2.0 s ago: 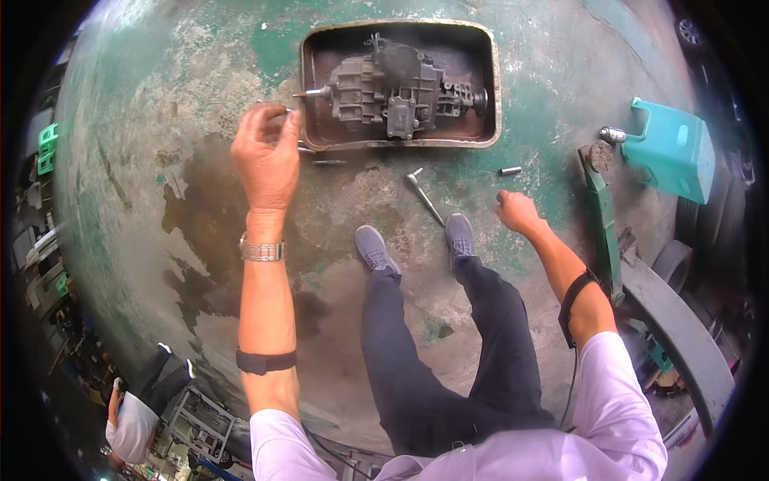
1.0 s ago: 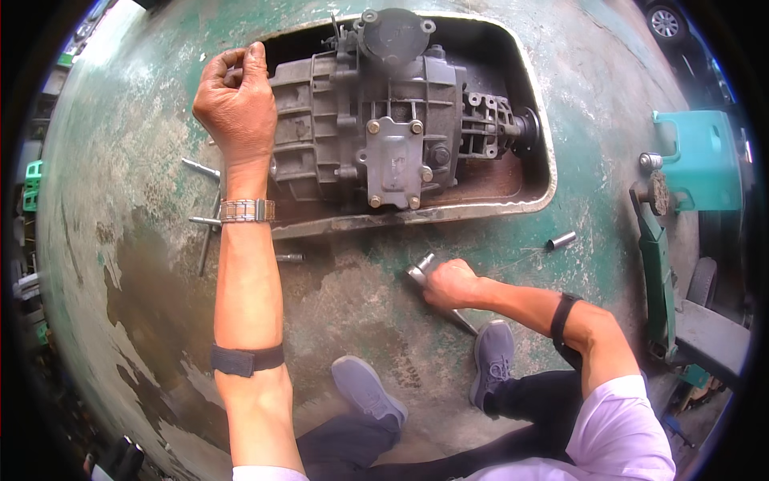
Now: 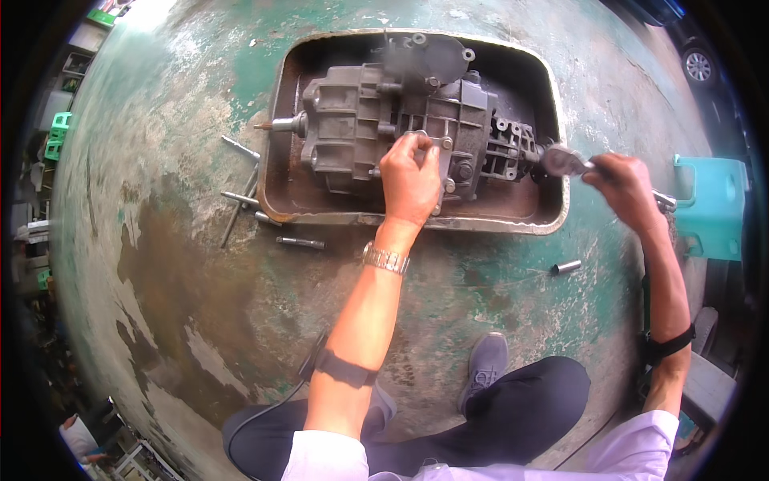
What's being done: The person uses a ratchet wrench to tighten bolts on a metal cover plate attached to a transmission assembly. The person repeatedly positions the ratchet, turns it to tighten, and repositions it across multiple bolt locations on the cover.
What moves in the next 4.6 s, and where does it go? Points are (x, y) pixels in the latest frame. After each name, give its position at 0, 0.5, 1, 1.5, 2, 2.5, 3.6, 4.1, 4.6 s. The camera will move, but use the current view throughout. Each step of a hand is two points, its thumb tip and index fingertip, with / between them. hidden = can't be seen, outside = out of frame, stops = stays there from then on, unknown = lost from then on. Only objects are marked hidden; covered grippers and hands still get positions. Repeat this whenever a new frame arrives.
chrome ratchet wrench: (613, 179) (538, 187) (514, 175) (510, 177) (518, 211) (550, 240) (525, 209) (517, 179) (506, 223)
left hand: (437, 150)/(430, 147) (460, 221)/(439, 186) (452, 205)/(445, 186) (452, 205)/(446, 189) (452, 198)/(444, 187) (453, 189)/(439, 194) (446, 210)/(445, 184) (448, 203)/(447, 185) (448, 198)/(447, 181)
right hand: (589, 179)/(596, 168) (518, 205)/(522, 200) (504, 202)/(500, 183) (503, 208)/(500, 188) (491, 217)/(493, 208) (522, 244)/(525, 231) (498, 222)/(502, 211) (505, 197)/(497, 181) (480, 224)/(481, 214)

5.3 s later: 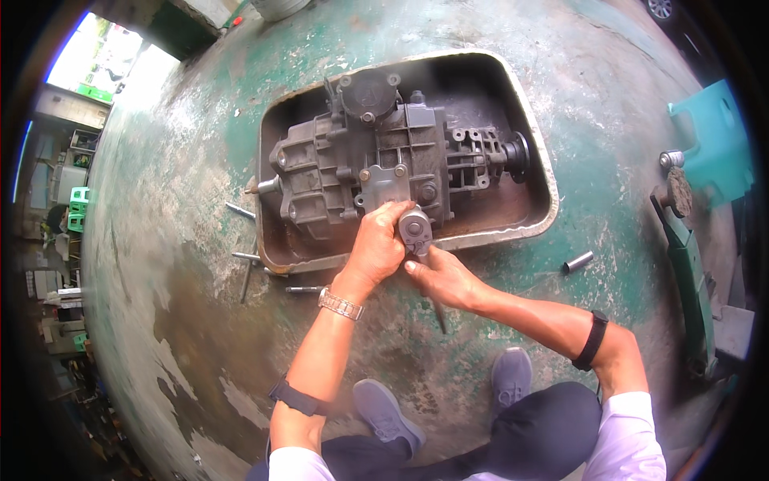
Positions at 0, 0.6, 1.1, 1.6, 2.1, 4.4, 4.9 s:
chrome ratchet wrench: (427, 277) (486, 208) (490, 235) (434, 274) (505, 232) (491, 218) (482, 201)
right hand: (407, 263)/(405, 255) (452, 229)/(462, 218) (450, 242)/(458, 232) (409, 264)/(415, 261) (461, 254)/(469, 229) (452, 235)/(473, 224) (445, 215)/(468, 209)

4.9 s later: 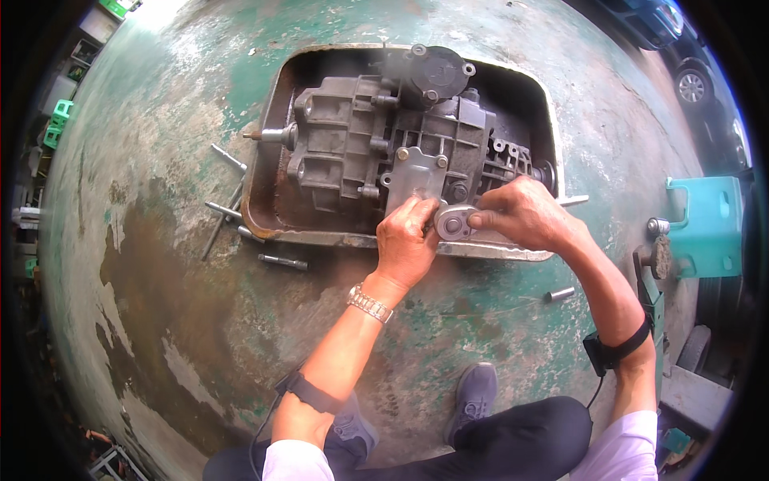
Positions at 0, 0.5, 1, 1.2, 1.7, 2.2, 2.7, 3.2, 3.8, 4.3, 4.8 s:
chrome ratchet wrench: (513, 216) (458, 270) (487, 275) (509, 258) (513, 227) (505, 244) (490, 273) (517, 222) (520, 225) (514, 194) (517, 197)
right hand: (476, 220)/(493, 221) (455, 239)/(440, 258) (452, 261)/(461, 268) (470, 262)/(481, 256) (469, 236)/(488, 231) (469, 240)/(474, 237) (455, 262)/(458, 265) (470, 227)/(493, 227) (481, 237)/(503, 232) (484, 215)/(494, 196) (494, 221)/(502, 201)

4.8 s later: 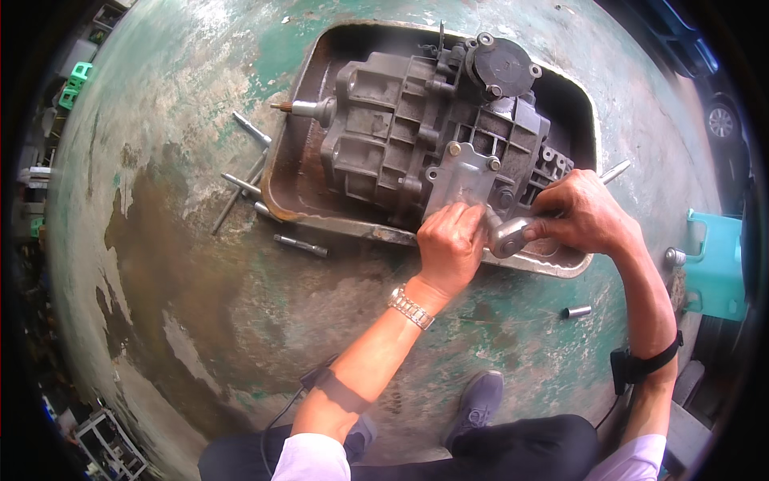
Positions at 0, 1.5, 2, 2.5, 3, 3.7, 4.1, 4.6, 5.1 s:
chrome ratchet wrench: (562, 213) (499, 282) (562, 237) (568, 225) (566, 230) (558, 210) (483, 279) (566, 259) (560, 204)
left hand: (475, 224)/(482, 209) (476, 228)/(474, 202) (480, 226)/(478, 202) (482, 225)/(481, 216) (485, 221)/(484, 215) (481, 223)/(482, 211) (475, 235)/(474, 200) (479, 231)/(476, 203) (492, 246)/(481, 211)
right hand: (536, 235)/(546, 214) (487, 256)/(476, 268) (524, 239)/(535, 239) (531, 229)/(546, 227) (532, 238)/(546, 231) (519, 224)/(544, 213) (491, 244)/(468, 266) (524, 267)/(538, 258) (522, 222)/(547, 213)

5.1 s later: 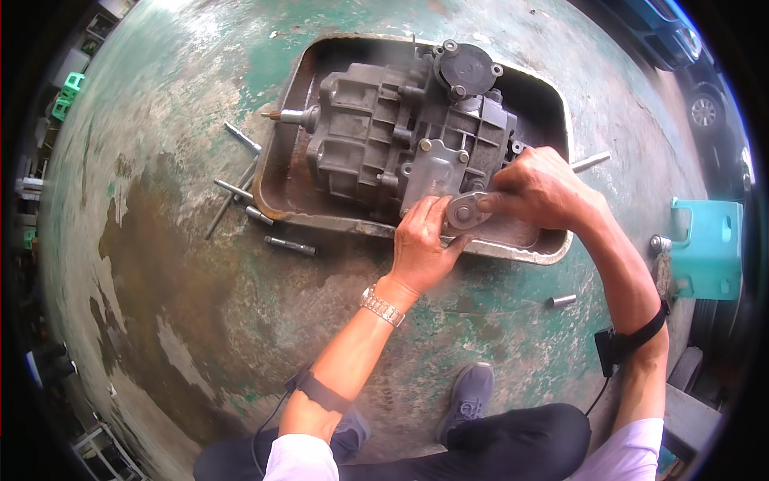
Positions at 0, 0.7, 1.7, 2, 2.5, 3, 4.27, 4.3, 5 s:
chrome ratchet wrench: (529, 190) (527, 193) (438, 268) (480, 265) (524, 236) (525, 193) (526, 216) (526, 213) (527, 209)
left hand: (468, 234)/(455, 202) (475, 234)/(455, 202) (463, 207)/(457, 205) (455, 214)/(448, 201) (455, 242)/(449, 206) (464, 227)/(455, 204) (461, 228)/(445, 203) (460, 228)/(444, 203) (471, 221)/(468, 215)
right hand: (493, 208)/(517, 199) (496, 214)/(520, 202) (416, 269)/(410, 264) (458, 256)/(457, 250) (498, 245)/(515, 240) (506, 209)/(524, 197) (505, 226)/(517, 214) (507, 222)/(517, 207) (535, 212)/(538, 196)

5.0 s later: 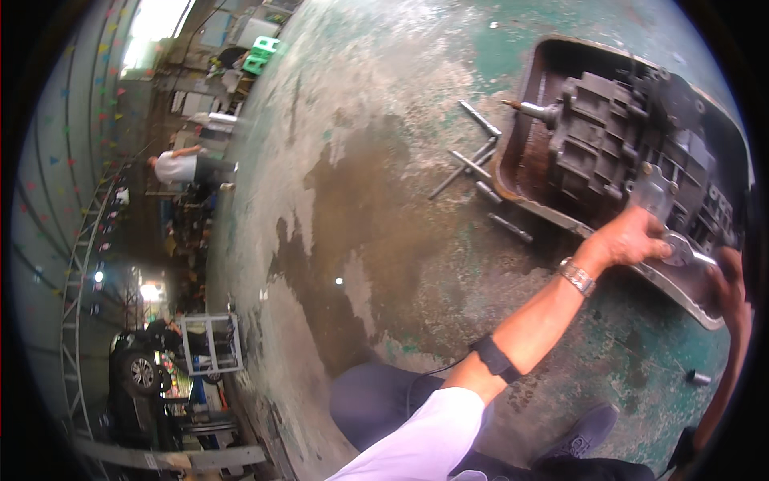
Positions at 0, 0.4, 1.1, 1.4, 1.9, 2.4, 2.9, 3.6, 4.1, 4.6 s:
chrome ratchet wrench: (709, 261) (668, 286) (607, 264) (616, 289) (686, 285) (699, 266) (702, 237) (701, 224) (664, 298) (693, 272)
left hand: (667, 255)/(665, 249) (671, 250)/(658, 241) (665, 244)/(657, 230) (647, 222)/(645, 210) (638, 243)/(644, 232) (645, 237)/(651, 230) (647, 240)/(650, 230) (643, 228)/(648, 228) (645, 247)/(645, 227) (648, 241)/(650, 226)
right hand: (714, 269)/(720, 252) (650, 320)/(649, 317) (564, 276)/(562, 279) (589, 318)/(590, 313) (701, 310)/(708, 296) (721, 282)/(726, 283) (729, 252)/(732, 233) (726, 232)/(729, 208) (664, 325)/(675, 325) (712, 294)/(716, 285)

